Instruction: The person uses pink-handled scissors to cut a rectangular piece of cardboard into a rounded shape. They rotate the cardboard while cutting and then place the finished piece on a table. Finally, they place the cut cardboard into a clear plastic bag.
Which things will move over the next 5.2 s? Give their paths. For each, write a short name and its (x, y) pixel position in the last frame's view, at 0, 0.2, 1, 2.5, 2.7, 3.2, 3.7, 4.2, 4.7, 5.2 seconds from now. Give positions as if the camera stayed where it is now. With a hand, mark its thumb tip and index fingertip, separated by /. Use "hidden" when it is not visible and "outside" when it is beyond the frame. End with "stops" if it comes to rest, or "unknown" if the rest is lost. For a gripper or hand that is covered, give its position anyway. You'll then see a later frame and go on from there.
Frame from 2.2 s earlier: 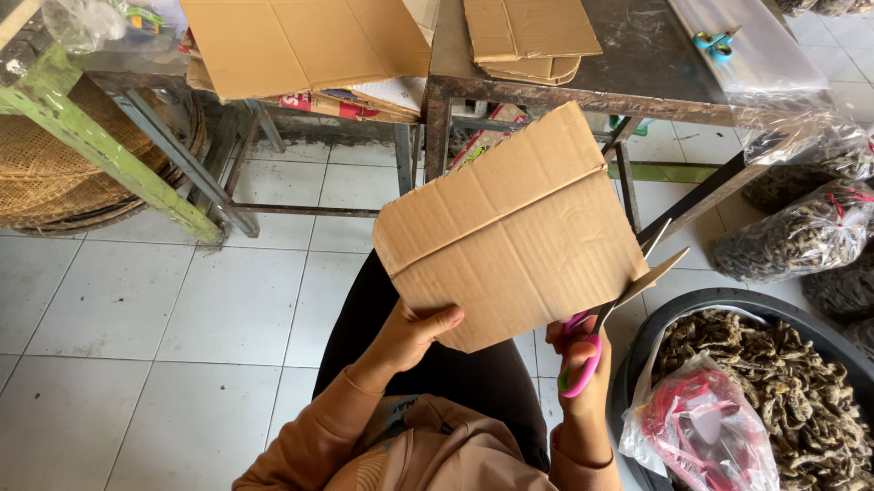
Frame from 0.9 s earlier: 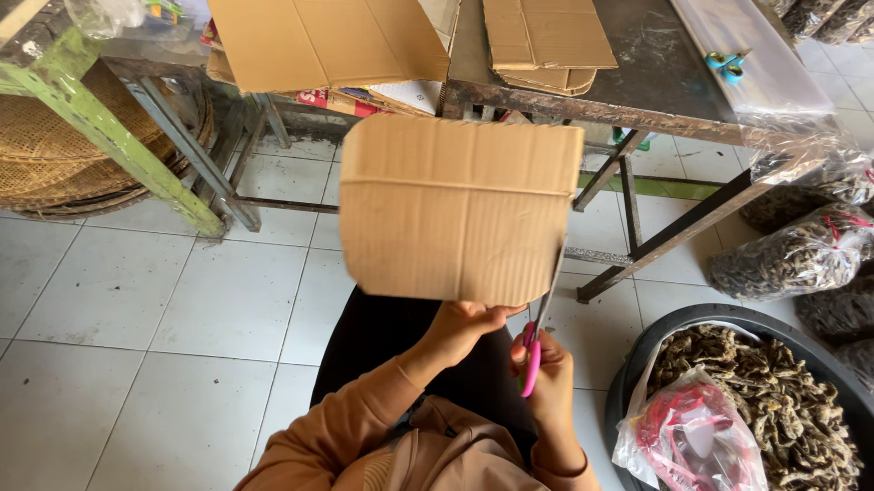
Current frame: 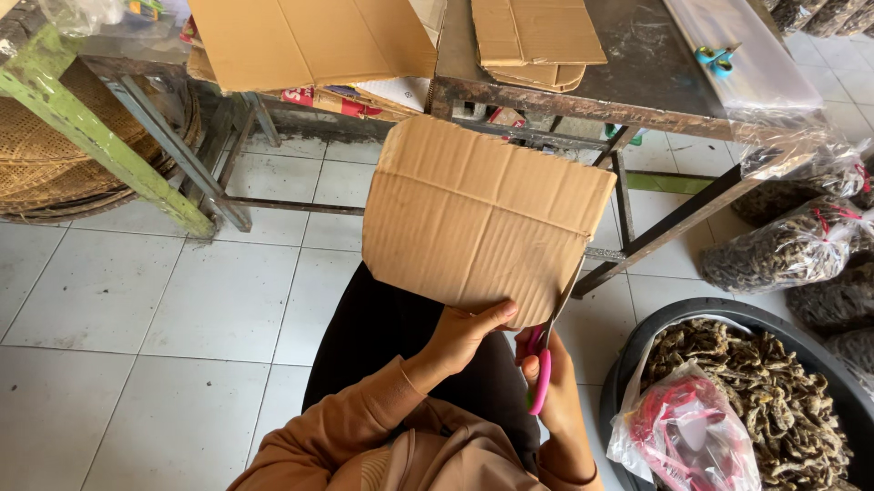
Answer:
pink-handled scissors: (548, 334) (549, 334) (564, 363) (566, 340) (565, 332) (539, 326) (542, 330) (552, 340) (559, 367) (569, 373)
rounded cardboard piece with ragged edge: (481, 221) (477, 227) (501, 252) (481, 222) (491, 205) (491, 184) (499, 198) (517, 219) (537, 244) (537, 260)
left hand: (507, 306)/(514, 301) (509, 311)/(516, 307) (521, 344)/(526, 336) (434, 317)/(455, 288) (425, 302)/(453, 266) (522, 305)/(518, 313) (513, 300)/(516, 299) (516, 326)/(517, 318) (522, 348)/(526, 334) (518, 361)/(518, 341)
right hand: (531, 363)/(518, 338) (533, 352)/(523, 351) (561, 362)/(541, 340) (557, 390)/(536, 349) (555, 372)/(523, 354) (518, 360)/(506, 347) (529, 350)/(515, 347) (534, 354)/(524, 343) (551, 356)/(537, 335) (568, 366)/(545, 343)

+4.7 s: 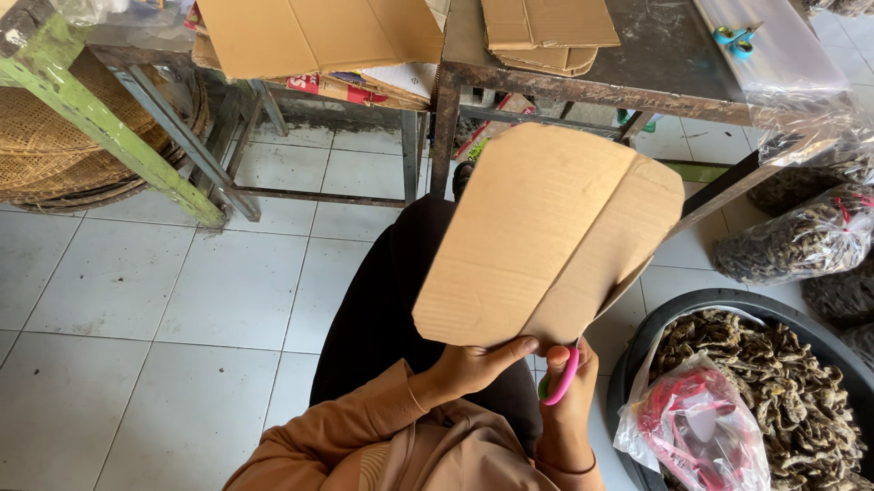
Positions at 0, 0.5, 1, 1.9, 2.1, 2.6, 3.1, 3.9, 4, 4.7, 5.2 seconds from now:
pink-handled scissors: (568, 361) (578, 368) (577, 368) (594, 358) (603, 322) (589, 328) (580, 327) (585, 326) (608, 320) (614, 306) (563, 314)
rounded cardboard piece with ragged edge: (546, 237) (546, 253) (534, 269) (534, 286) (516, 270) (490, 256) (517, 214) (518, 236) (512, 228) (511, 217) (488, 206)
left hand: (530, 343)/(534, 328) (526, 356)/(526, 336) (512, 360)/(511, 345) (491, 371)/(493, 343) (473, 356)/(476, 313) (425, 328)/(440, 293) (439, 214)/(434, 215) (435, 214)/(432, 212) (427, 208)/(426, 206) (520, 294)/(527, 278) (496, 287)/(500, 272)
right hand: (560, 351)/(545, 329) (577, 361)/(553, 337) (581, 354)/(555, 338) (603, 346)/(578, 336) (591, 356)/(574, 344) (574, 361)/(553, 331) (564, 349)/(550, 349) (564, 334)/(547, 336) (592, 338)/(567, 327) (555, 309)/(568, 290) (544, 348)/(529, 319)

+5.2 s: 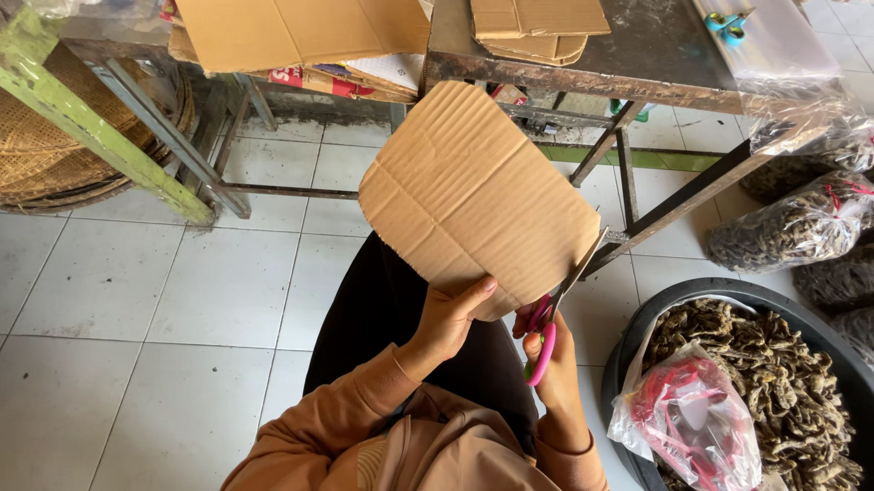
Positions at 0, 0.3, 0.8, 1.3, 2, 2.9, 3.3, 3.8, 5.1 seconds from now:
pink-handled scissors: (554, 308) (559, 307) (568, 312) (549, 313) (534, 318) (541, 334) (548, 334) (560, 360) (581, 348)
rounded cardboard piece with ragged edge: (478, 200) (476, 212) (487, 199) (485, 183) (506, 176) (508, 214) (507, 232) (521, 252) (514, 284)
left hand: (487, 283)/(491, 267) (490, 293)/(494, 277) (487, 291)/(483, 269) (452, 274)/(452, 228) (506, 292)/(506, 294) (503, 327)/(502, 323) (497, 340)/(492, 340) (505, 355)/(503, 356) (484, 372)/(486, 361)
right hand: (535, 343)/(520, 314) (545, 339)/(524, 323) (564, 344)/(528, 329) (543, 355)/(515, 333) (526, 350)/(501, 323) (524, 351)/(509, 322) (535, 348)/(520, 320) (561, 363)/(541, 308) (571, 351)/(563, 305)

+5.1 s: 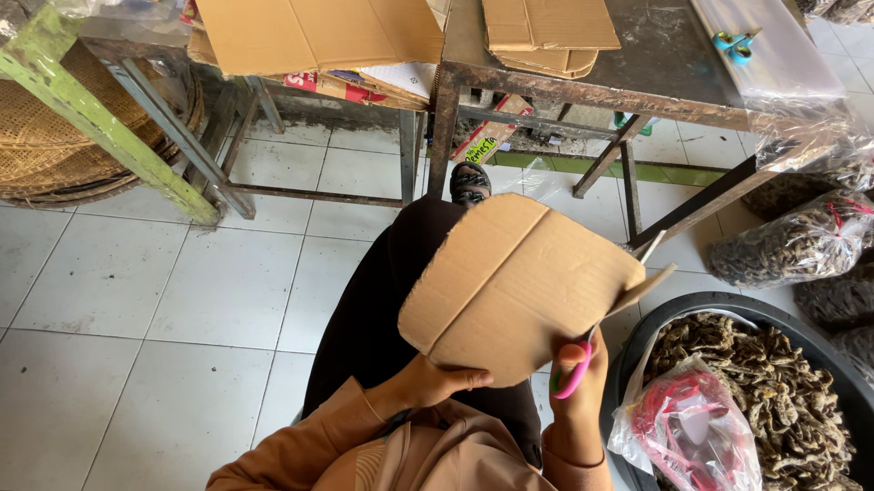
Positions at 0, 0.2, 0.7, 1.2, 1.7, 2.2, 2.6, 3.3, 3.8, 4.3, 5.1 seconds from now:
pink-handled scissors: (584, 355) (590, 361) (604, 325) (617, 300) (629, 274) (714, 80) (658, 5) (703, 45) (621, 36) (636, 6) outside
rounded cardboard piece with ragged edge: (519, 289) (522, 297) (497, 260) (525, 49) outside outside outside outside (558, 29) (563, 2) outside
small rectangular cardboard piece: (549, 23) (549, 23) (549, 23) (549, 23) (549, 23) (549, 23) outside outside outside stops
smooth rounded cardboard piece: (545, 61) (545, 61) (545, 61) (545, 61) (545, 61) (545, 61) (545, 61) (545, 61) hidden hidden outside
left hand: (488, 376)/(489, 365) (493, 386)/(491, 372) (433, 340)/(448, 293) (490, 154)/(488, 145) (562, 12)/(565, 13) (580, 3)/(585, 11) outside (599, 47)/(604, 57) (509, 17)/(488, 13) (517, 37)/(497, 32) outside
right hand: (576, 358)/(567, 311) (580, 368)/(574, 314) (584, 367)/(571, 336) (594, 305)/(577, 300) (593, 280)/(585, 279) (658, 93)/(667, 107) (621, 29)/(621, 29) (680, 48)/(682, 44) (600, 60)/(617, 61) (600, 32)/(630, 31) (608, 10)/outside

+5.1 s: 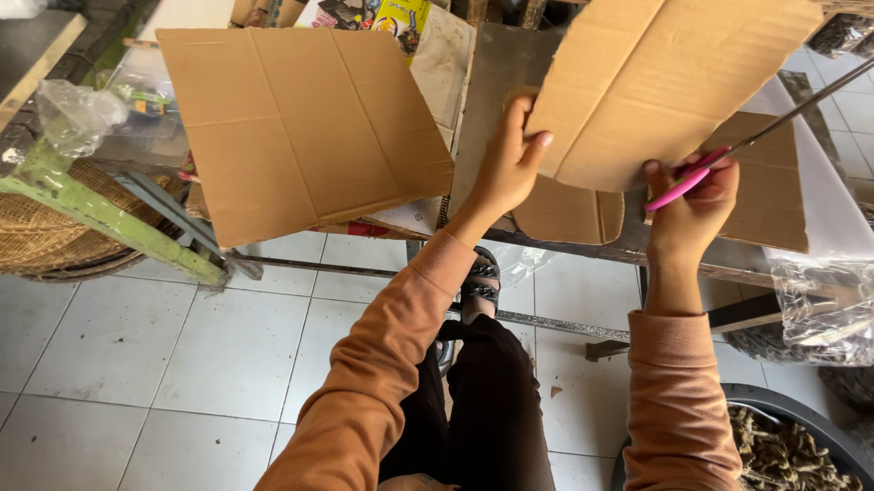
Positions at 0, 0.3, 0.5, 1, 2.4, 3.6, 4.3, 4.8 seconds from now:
pink-handled scissors: (724, 154) (683, 180) (699, 176) (707, 184) (611, 272) (672, 236) (585, 388) (593, 483)
rounded cardboard piece with ragged edge: (662, 82) (650, 107) (653, 104) (641, 107) (545, 140) (657, 95) (535, 208) (535, 317)
smooth rounded cardboard piece: (655, 93) (639, 107) (637, 99) hidden hidden (603, 195) stops
left hand: (547, 135)/(543, 103) (555, 154)/(546, 128) (557, 154)/(548, 124) (550, 162)/(543, 130) (521, 209)/(538, 188) (500, 125)/(454, 99) (575, 349)/(572, 344) (570, 457)/(561, 473)
right hand: (646, 166)/(689, 160) (627, 190)/(660, 182) (632, 192)/(663, 178) (639, 197)/(669, 194) (558, 286)/(617, 291) (664, 237)/(632, 254) (568, 428)/(543, 403) outside/(546, 484)

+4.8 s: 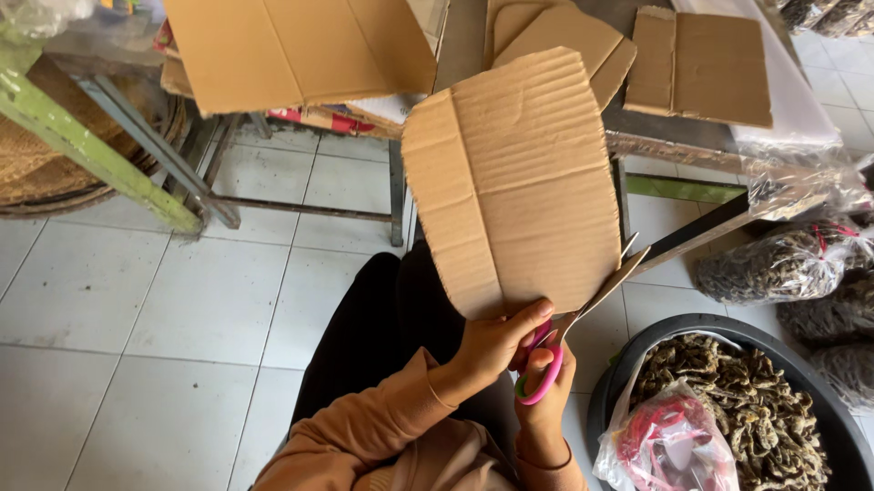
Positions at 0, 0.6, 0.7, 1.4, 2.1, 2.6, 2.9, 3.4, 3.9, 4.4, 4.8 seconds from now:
pink-handled scissors: (565, 325) (581, 362) (586, 376) (572, 389) (579, 394) (587, 392) (582, 396) (609, 376) (600, 361) (602, 360) (626, 351)
rounded cardboard piece with ragged edge: (511, 185) (566, 212) (590, 232) (568, 261) (558, 291) (546, 316) (545, 318) (539, 331) (499, 319) (494, 292) (550, 107)
left hand: (544, 307)/(537, 328) (542, 340)/(539, 333) (539, 347)/(537, 328) (521, 370)/(521, 338) (504, 392)/(504, 359) (493, 404)/(492, 358) (493, 412)/(494, 369) (470, 412)/(479, 374) (414, 384)/(435, 345) (384, 322)/(406, 292) (497, 191)/(496, 165)
right hand: (551, 361)/(524, 342) (560, 394)/(542, 379) (577, 410)/(553, 373) (562, 390)/(547, 360) (587, 386)/(577, 358) (580, 390)/(565, 344) (576, 393)/(562, 349) (606, 401)/(585, 362) (587, 411)/(566, 367) (582, 393)/(577, 360) (592, 353)/(585, 352)

